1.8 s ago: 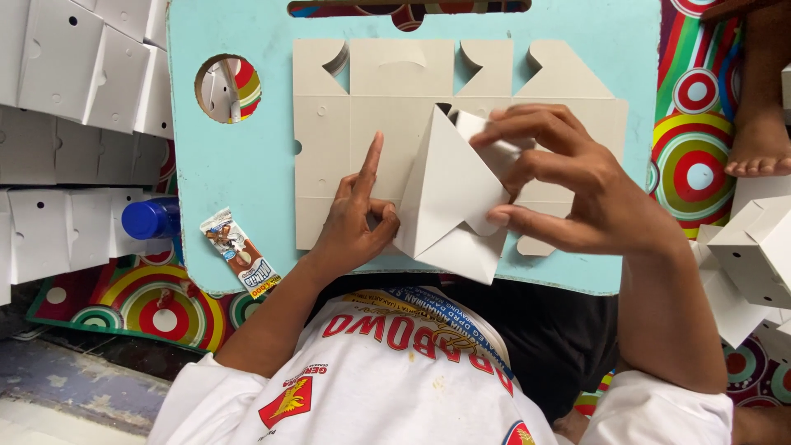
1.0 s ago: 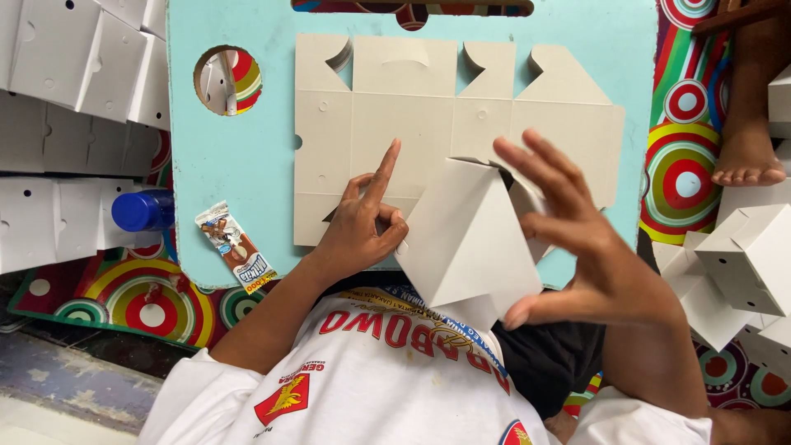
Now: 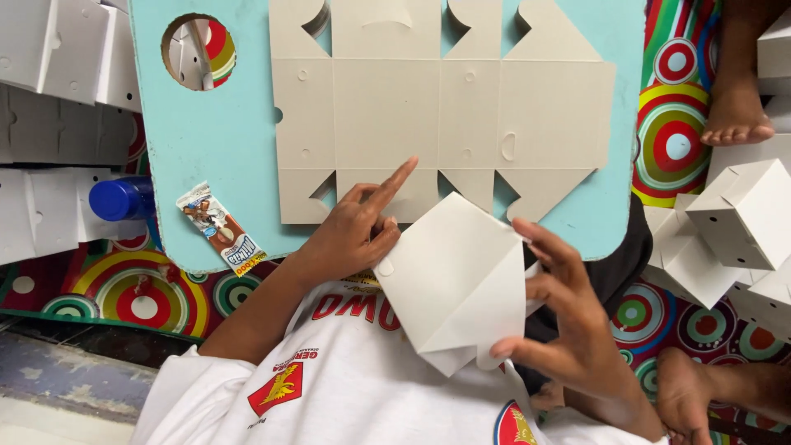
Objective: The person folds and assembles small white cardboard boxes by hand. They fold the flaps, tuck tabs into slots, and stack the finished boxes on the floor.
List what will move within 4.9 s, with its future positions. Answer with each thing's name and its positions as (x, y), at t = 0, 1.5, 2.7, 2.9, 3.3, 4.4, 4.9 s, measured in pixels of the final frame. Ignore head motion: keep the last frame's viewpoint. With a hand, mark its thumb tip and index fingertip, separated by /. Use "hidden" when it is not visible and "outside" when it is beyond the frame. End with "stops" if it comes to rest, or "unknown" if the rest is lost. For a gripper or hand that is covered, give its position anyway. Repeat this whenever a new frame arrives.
white folded cardboard box: (455, 282) (398, 301) (380, 287) (382, 288) stops
left hand: (394, 225)/(413, 163) (348, 296)/(353, 238) (364, 310)/(368, 250) (365, 314)/(375, 255) (364, 318)/(377, 261) (361, 322)/(387, 274) (362, 324)/(392, 282)
right hand: (494, 351)/(509, 311) (434, 297)/(438, 291) (394, 295)/(409, 293) (403, 296)/(412, 291) (402, 299)/(411, 295) (423, 292)/(417, 281) (424, 299)/(422, 276)

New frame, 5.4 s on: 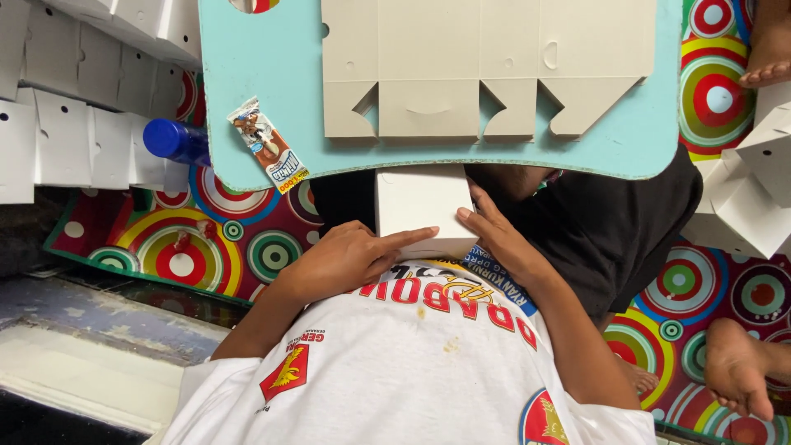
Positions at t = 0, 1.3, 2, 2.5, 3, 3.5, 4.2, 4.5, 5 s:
white folded cardboard box: (424, 213) outside hidden hidden hidden hidden hidden hidden hidden
left hand: (394, 255)/(433, 228) (411, 244)/(435, 219) (413, 250)/(422, 213) (398, 232)/(422, 216) (397, 235)/(419, 224) (401, 240)/(421, 228) (441, 249)/(452, 230) (446, 262)/(457, 239) (442, 256)/(453, 236)
right hand: (459, 208)/(468, 186) (468, 56)/(438, 15) outside outside outside outside (758, 132)/(742, 129) (677, 98)/(652, 113) (644, 161)/(641, 147)

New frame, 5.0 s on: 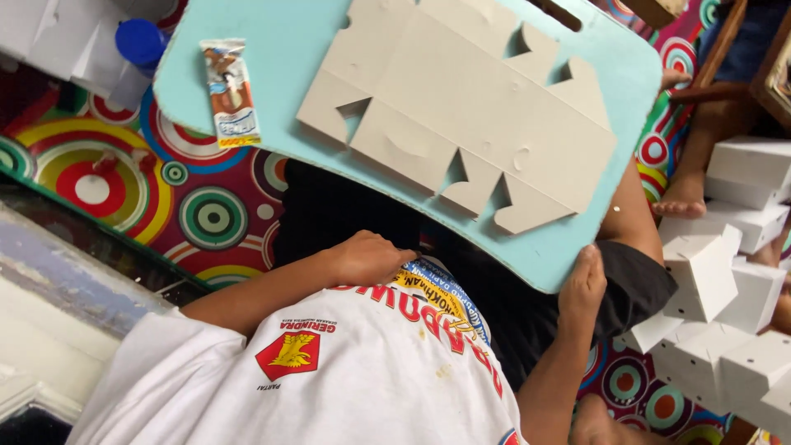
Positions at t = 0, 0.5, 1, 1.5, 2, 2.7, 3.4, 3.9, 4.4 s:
Milkita candy packet: (230, 94) (230, 94) (249, 136) (417, 247) (262, 83) stops
left hand: (399, 273)/(413, 258) (395, 263)/(404, 251) (397, 255)/(402, 246) (406, 266)/(406, 268) (390, 263)/(383, 260) (409, 277)/(414, 265) (401, 271)/(409, 260) (406, 269)/(414, 257) (404, 265)/(414, 254)
right hand: (590, 246)/(590, 234) (332, 176)/(315, 160) (286, 163)/(277, 161) (456, 228)/(458, 221) (273, 140)/(263, 134) (532, 240)/(546, 214) (579, 115)/(603, 96) (563, 96)/(591, 59) (561, 92)/(579, 63)

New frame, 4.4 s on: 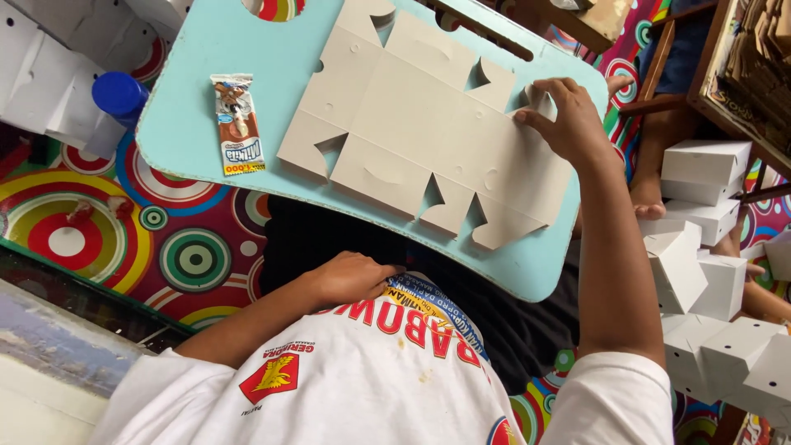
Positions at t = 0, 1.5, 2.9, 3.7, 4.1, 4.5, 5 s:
flat die-cut cardboard box blank: (433, 127) (433, 127) (412, 123) (407, 124) (403, 103) (411, 106) (420, 97)
left hand: (390, 286)/(400, 274) (389, 284)/(402, 270) (383, 281)/(402, 263) (393, 275)/(408, 260) (404, 265)/(399, 269) (409, 266)/(405, 271) (396, 261)/(399, 253)
right hand: (520, 113)/(533, 87) (438, 59)/(448, 40) (354, 31)/outside (364, 40)/outside (377, 30)/outside (462, 15)/outside outside

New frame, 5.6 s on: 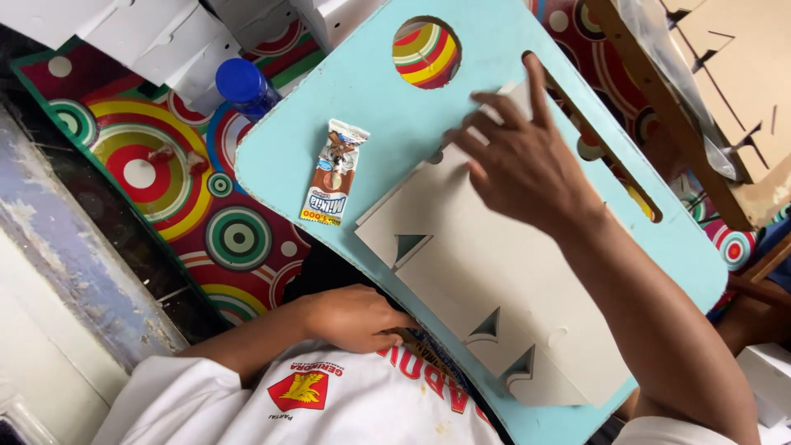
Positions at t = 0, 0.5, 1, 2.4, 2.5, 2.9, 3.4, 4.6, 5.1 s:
flat die-cut cardboard box blank: (509, 260) (519, 262) (519, 264) (536, 278) (532, 280) (528, 279) (538, 279) (544, 276) (552, 282)
left hand: (397, 338)/(417, 329) (397, 333)/(399, 331) (399, 331)/(402, 326) (405, 333)/(405, 327) (403, 334)/(405, 326) (406, 331)/(396, 332) (400, 329)/(382, 333) (407, 292)/(436, 281) (489, 331)/(509, 333)
right hand: (467, 165)/(446, 135) (496, 203)/(499, 201) (506, 209)/(506, 208) (523, 240)/(519, 238) (517, 236)/(510, 234) (516, 246)/(479, 238) (469, 242)/(478, 196) (471, 242)/(477, 204) (475, 234)/(480, 196)

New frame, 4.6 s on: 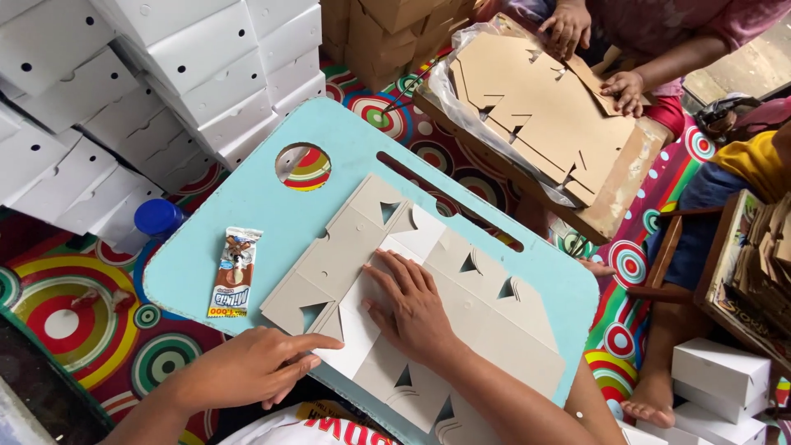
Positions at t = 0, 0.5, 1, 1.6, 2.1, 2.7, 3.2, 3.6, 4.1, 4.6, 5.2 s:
flat die-cut cardboard box blank: (435, 316) (437, 318) (431, 305) (425, 301) (427, 308) (438, 320) (449, 327) (474, 330) (487, 308) (442, 318) (377, 308)
left hand: (312, 362)/(344, 348) (387, 376)/(412, 376) (385, 355)/(406, 359) (383, 348)/(395, 354) (377, 352)/(391, 359) (376, 352)/(391, 360) (371, 352)/(393, 361) (383, 348)/(404, 353) (391, 391)/(413, 409) (387, 400)/(396, 423) outside
right hand: (369, 304)/(365, 270) (370, 295)/(362, 262) (368, 301)/(367, 260) (373, 289)/(355, 260) (397, 232)/(394, 199) (533, 308)/(535, 292) (558, 356)/(573, 321) unknown

